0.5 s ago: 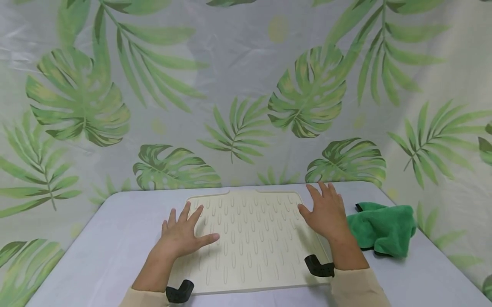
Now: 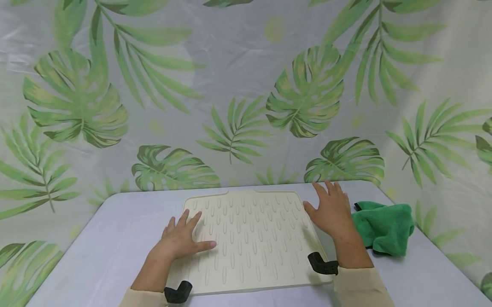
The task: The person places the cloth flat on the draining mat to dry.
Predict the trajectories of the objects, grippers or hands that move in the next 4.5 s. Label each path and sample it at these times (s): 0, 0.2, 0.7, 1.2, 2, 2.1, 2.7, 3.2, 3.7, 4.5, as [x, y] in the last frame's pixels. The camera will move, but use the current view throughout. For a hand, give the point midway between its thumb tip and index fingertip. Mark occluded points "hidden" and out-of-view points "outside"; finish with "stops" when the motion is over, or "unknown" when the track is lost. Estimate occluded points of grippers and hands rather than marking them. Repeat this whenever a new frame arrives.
green cloth with black trim: [380, 227] [380, 227] [380, 227] [380, 227] [380, 227] [380, 227] [380, 227] [380, 227] [374, 230] [369, 226]

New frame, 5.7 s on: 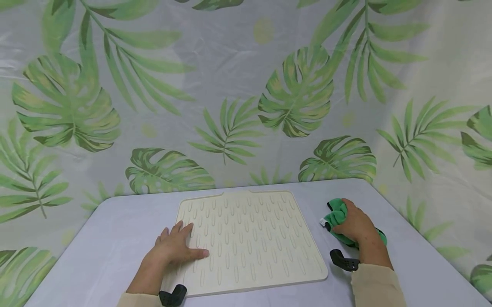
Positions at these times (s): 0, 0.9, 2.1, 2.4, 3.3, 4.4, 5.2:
green cloth with black trim: [346, 221] [345, 219] [346, 200] [344, 197] [330, 194] [313, 193] [304, 195]
right hand: [341, 212] [344, 212] [352, 194] [351, 189] [335, 183] [317, 182] [308, 183]

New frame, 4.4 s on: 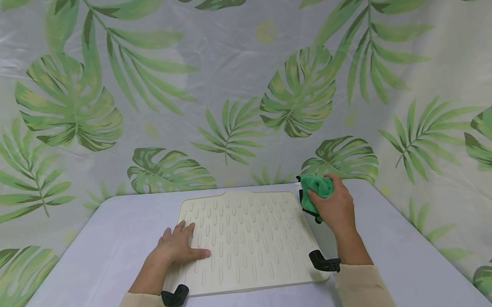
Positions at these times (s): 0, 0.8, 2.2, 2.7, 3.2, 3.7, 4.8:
green cloth with black trim: [315, 194] [306, 195] [294, 198] [286, 201] [273, 205] [260, 213] [249, 220]
right hand: [319, 182] [310, 183] [297, 186] [291, 187] [278, 194] [266, 203] [256, 210]

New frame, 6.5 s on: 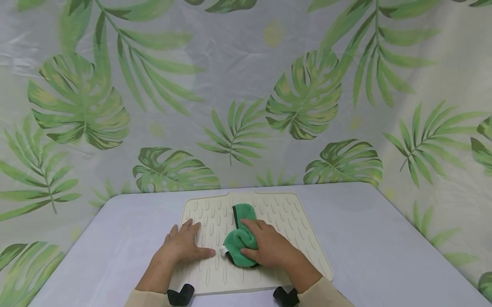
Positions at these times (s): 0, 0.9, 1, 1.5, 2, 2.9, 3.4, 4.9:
left hand: [212, 237] [225, 245] [224, 246] [235, 242] [233, 239] [226, 228] stops
right hand: [244, 234] [266, 232] [275, 231] [278, 234] [263, 233] [266, 226] [266, 220] [268, 227]

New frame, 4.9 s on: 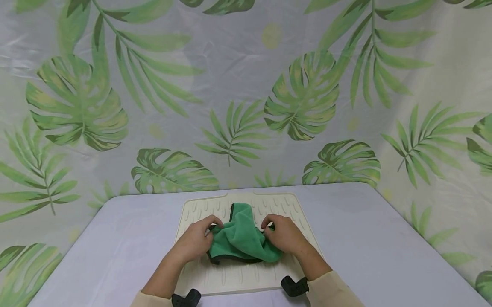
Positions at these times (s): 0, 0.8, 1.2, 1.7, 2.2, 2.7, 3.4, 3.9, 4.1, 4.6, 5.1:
left hand: [222, 229] [218, 224] [213, 225] [214, 225] [212, 219] [209, 225] [206, 218] [220, 232] [219, 233] [208, 232] [212, 238]
right hand: [267, 228] [269, 224] [273, 222] [269, 234] [267, 227] [267, 230] [273, 216] [265, 231] [266, 228] [272, 225] [266, 224]

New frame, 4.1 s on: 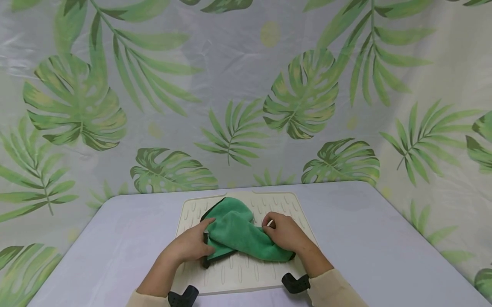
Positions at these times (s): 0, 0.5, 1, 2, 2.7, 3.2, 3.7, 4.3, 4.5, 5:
left hand: [218, 232] [208, 231] [212, 237] [209, 237] [205, 233] [202, 229] [203, 230] [199, 231] [202, 231] [208, 245]
right hand: [266, 228] [272, 224] [265, 223] [273, 215] [267, 217] [268, 217] [272, 212] [278, 209] [279, 209] [286, 223]

